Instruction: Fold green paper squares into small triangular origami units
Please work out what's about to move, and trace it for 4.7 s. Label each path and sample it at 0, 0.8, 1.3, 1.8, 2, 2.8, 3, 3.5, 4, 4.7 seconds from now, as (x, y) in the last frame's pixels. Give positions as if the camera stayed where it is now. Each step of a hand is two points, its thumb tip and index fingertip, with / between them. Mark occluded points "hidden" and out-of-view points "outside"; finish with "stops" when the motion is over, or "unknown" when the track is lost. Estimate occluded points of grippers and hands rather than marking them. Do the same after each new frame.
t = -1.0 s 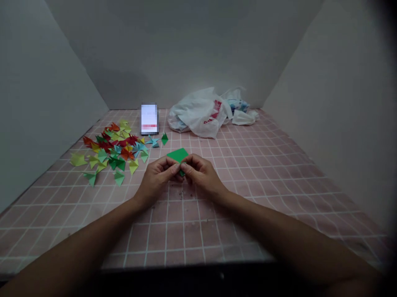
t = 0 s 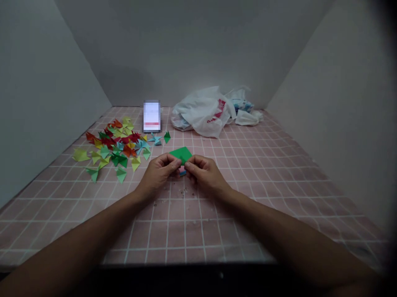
left hand: (184, 160)/(178, 167) (185, 162)/(183, 171) (187, 166)/(185, 170) (187, 169)/(183, 174) (186, 168)/(184, 175) (182, 162)/(182, 170) (185, 164)/(182, 168) (185, 164)/(180, 161) (186, 164)/(184, 162) (185, 162)/(184, 163)
right hand: (183, 163)/(188, 171) (190, 155)/(190, 167) (187, 159)/(190, 166) (185, 164)/(189, 169) (186, 161)/(190, 170) (184, 164)/(187, 164) (184, 165)/(187, 165) (180, 170)/(185, 170) stops

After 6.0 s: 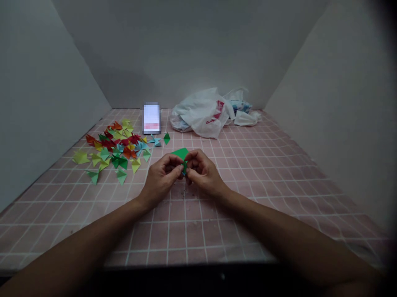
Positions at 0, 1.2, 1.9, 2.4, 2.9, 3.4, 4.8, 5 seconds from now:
right hand: (184, 171)/(186, 162) (185, 170)/(186, 168) (186, 168)/(187, 166) (186, 168)/(187, 166) (184, 170)/(185, 168) (183, 170)/(187, 167) (184, 167)/(187, 167) (185, 167)/(188, 171)

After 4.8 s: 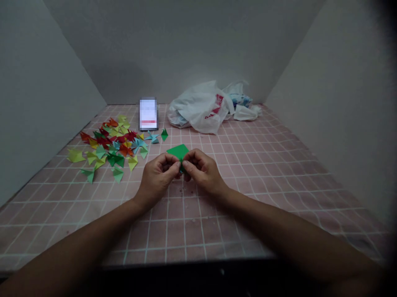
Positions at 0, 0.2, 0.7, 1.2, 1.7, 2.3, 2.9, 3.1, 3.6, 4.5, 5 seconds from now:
small folded green paper: (181, 166) (182, 166) (181, 167) (181, 166) (180, 165) (181, 164) (180, 160) stops
left hand: (183, 164)/(178, 165) (184, 166)/(180, 167) (182, 163)/(178, 165) (183, 161)/(181, 164) (182, 161)/(177, 164) (181, 159)/(178, 167) (179, 161)/(175, 172) (179, 164)/(176, 172) (177, 162)/(174, 160) stops
right hand: (182, 164)/(185, 164) (182, 164)/(186, 168) (183, 161)/(184, 167) (180, 162)/(187, 166) (178, 165)/(183, 171) (179, 167)/(184, 174) (180, 164)/(184, 173) (183, 162)/(186, 170) (180, 164)/(179, 164) stops

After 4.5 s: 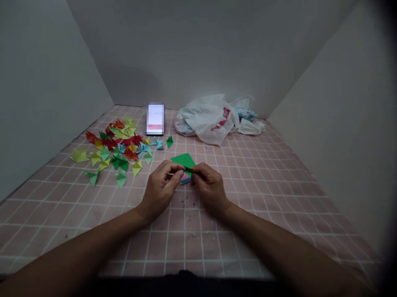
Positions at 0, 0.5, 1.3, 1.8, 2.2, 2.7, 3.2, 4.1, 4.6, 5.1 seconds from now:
left hand: (182, 171)/(185, 171) (183, 172)/(186, 173) (186, 172)/(186, 176) (184, 172)/(185, 175) (185, 172)/(185, 174) (188, 174)/(186, 175) (187, 173)/(186, 175) (188, 176)/(184, 177) (185, 175)/(188, 175) (183, 175)/(193, 173)
right hand: (192, 173)/(188, 175) (191, 173)/(186, 174) (192, 173)/(186, 176) (191, 173)/(184, 176) (192, 174)/(185, 177) (190, 173)/(186, 178) (189, 174)/(185, 179) (189, 179)/(186, 184) (189, 179)/(190, 187) (189, 178)/(189, 184)

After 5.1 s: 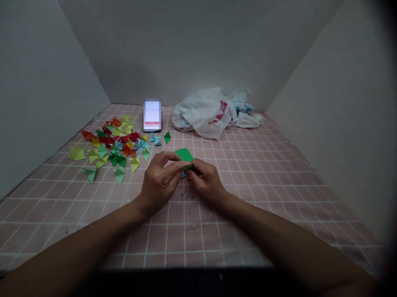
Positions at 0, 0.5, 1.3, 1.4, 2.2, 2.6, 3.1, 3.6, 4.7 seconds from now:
left hand: (181, 167)/(190, 165) (182, 169)/(195, 165) (181, 170)/(193, 165) (183, 170)/(193, 166) (182, 167)/(186, 165) (184, 166)/(185, 170) (183, 166)/(181, 162) (184, 167)/(180, 171) (185, 170)/(184, 168)

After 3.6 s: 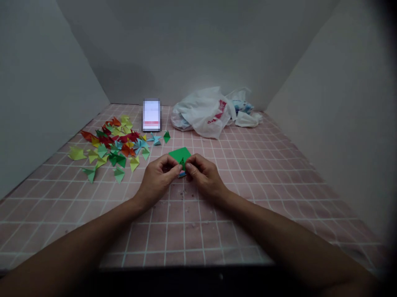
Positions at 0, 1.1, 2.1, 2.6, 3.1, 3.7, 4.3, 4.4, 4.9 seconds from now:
small folded green paper: (183, 164) (183, 168) (184, 167) (183, 171) (185, 174) (184, 174) (184, 173) stops

